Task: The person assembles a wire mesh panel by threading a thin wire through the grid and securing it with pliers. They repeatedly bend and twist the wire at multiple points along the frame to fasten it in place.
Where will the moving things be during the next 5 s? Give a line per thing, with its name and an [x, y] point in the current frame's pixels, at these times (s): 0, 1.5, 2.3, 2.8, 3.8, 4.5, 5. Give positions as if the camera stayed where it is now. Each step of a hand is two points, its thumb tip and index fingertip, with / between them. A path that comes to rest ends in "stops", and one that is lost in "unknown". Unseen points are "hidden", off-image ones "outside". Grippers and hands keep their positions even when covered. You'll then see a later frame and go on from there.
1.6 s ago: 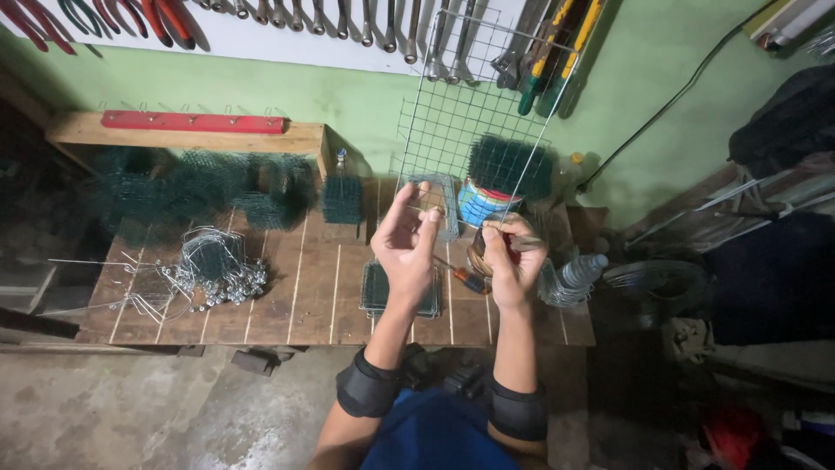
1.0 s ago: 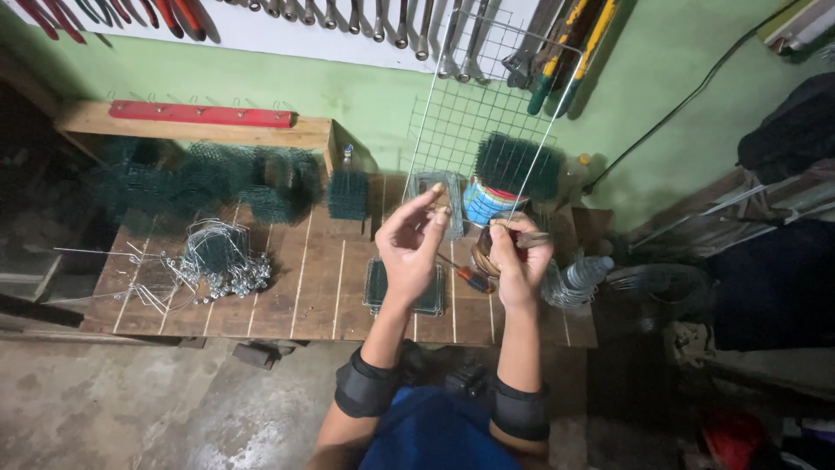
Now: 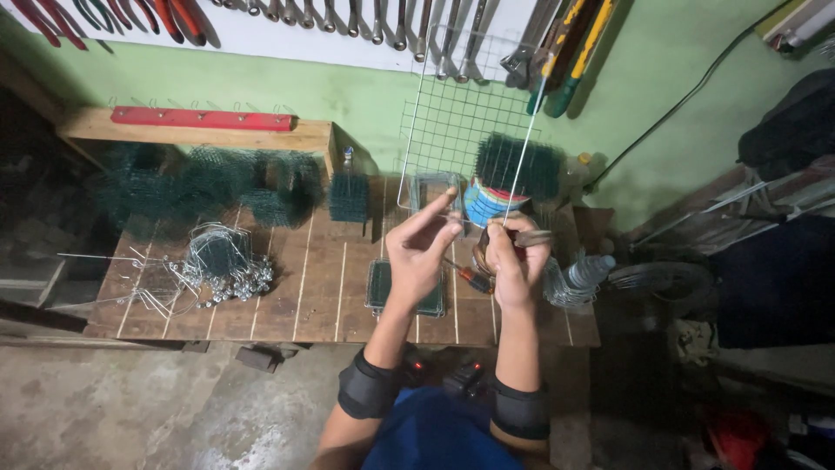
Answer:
red-handled long-nose pliers: [524, 240] [524, 233] [511, 234] [507, 233] [523, 242] [510, 248] [518, 237]
left hand: [459, 228]/[448, 193] [461, 215]/[459, 187] [468, 219]/[465, 196] [465, 220]/[461, 194] [475, 225]/[476, 202] [471, 234]/[461, 205] [481, 230]/[472, 205]
right hand: [496, 230]/[494, 230] [495, 222]/[491, 220] [483, 222]/[486, 217] [483, 221]/[483, 216] [500, 227]/[501, 224] [488, 235]/[482, 234] [492, 229]/[495, 230]

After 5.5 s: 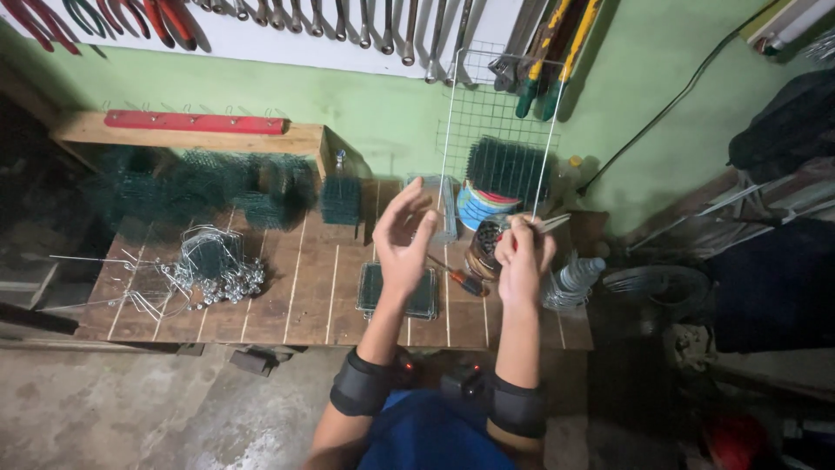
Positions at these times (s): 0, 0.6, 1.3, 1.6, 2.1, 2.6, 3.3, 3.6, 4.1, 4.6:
green wire mesh panel with metal frame: [497, 141] [473, 144] [468, 152] [471, 172] [477, 221] [482, 168] [459, 137] [469, 137] [470, 134] [480, 131]
red-handled long-nose pliers: [540, 228] [541, 230] [541, 232] [556, 236] [571, 233] [597, 240] [489, 248] [492, 249] [504, 241] [505, 237]
left hand: [432, 215]/[420, 187] [435, 217]/[417, 188] [429, 213]/[423, 196] [403, 207]/[401, 191] [396, 215]/[406, 192] [404, 206]/[402, 192] [429, 221]/[418, 215] [437, 225]/[421, 219] [445, 227]/[427, 223] [445, 226]/[428, 219]
right hand: [516, 220]/[513, 223] [525, 216]/[520, 222] [529, 216]/[521, 222] [540, 219]/[531, 227] [550, 215]/[547, 223] [569, 213]/[590, 200] [447, 232]/[468, 214] [449, 232]/[473, 221] [466, 225]/[486, 228] [466, 230]/[485, 218]

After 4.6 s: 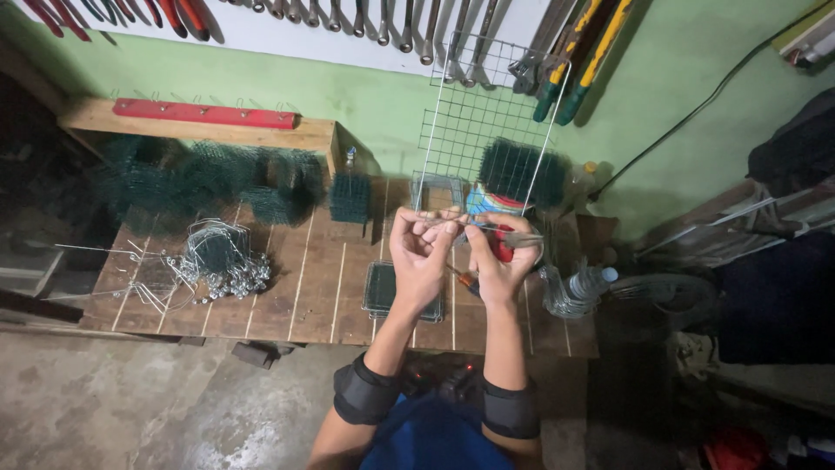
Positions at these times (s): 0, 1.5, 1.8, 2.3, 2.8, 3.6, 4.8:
green wire mesh panel with metal frame: [491, 131] [411, 82] [383, 76] [384, 95] [419, 92] [408, 96] [384, 70]
red-handled long-nose pliers: [511, 240] [439, 198] [423, 192] [429, 210] [460, 202] [398, 200] [397, 176]
left hand: [451, 227]/[434, 219] [358, 164]/[286, 115] [343, 163]/[304, 112] [344, 171]/[345, 144] [392, 178]/[384, 141] [374, 175]/[376, 146] [377, 164]/[377, 145]
right hand: [472, 231]/[492, 220] [422, 182]/[424, 179] [405, 175]/[404, 168] [409, 195]/[408, 194] [443, 189]/[444, 186] [392, 199]/[391, 198] [391, 174]/[386, 168]

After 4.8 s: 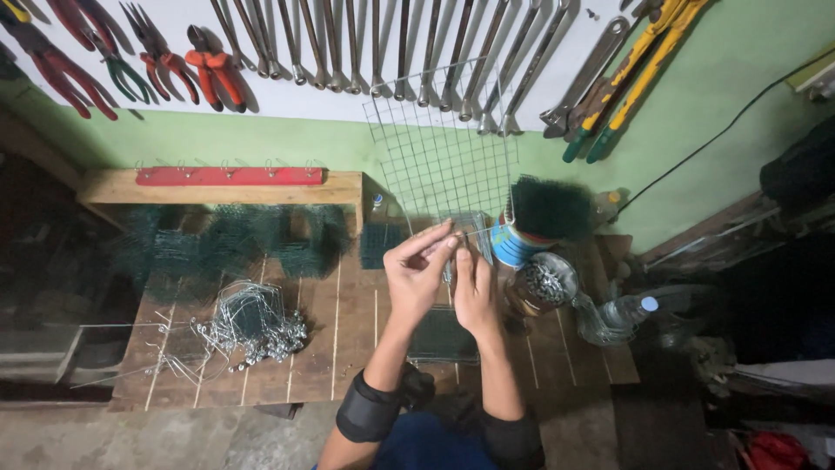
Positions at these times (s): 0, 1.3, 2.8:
green wire mesh panel with metal frame: [450, 151] [444, 167] [406, 165]
red-handled long-nose pliers: [466, 249] [460, 248] [441, 267]
left hand: [452, 243]/[449, 224] [437, 262]/[434, 239] [419, 261]/[411, 239]
right hand: [463, 250]/[450, 240] [445, 262]/[461, 235] [434, 271]/[430, 256]

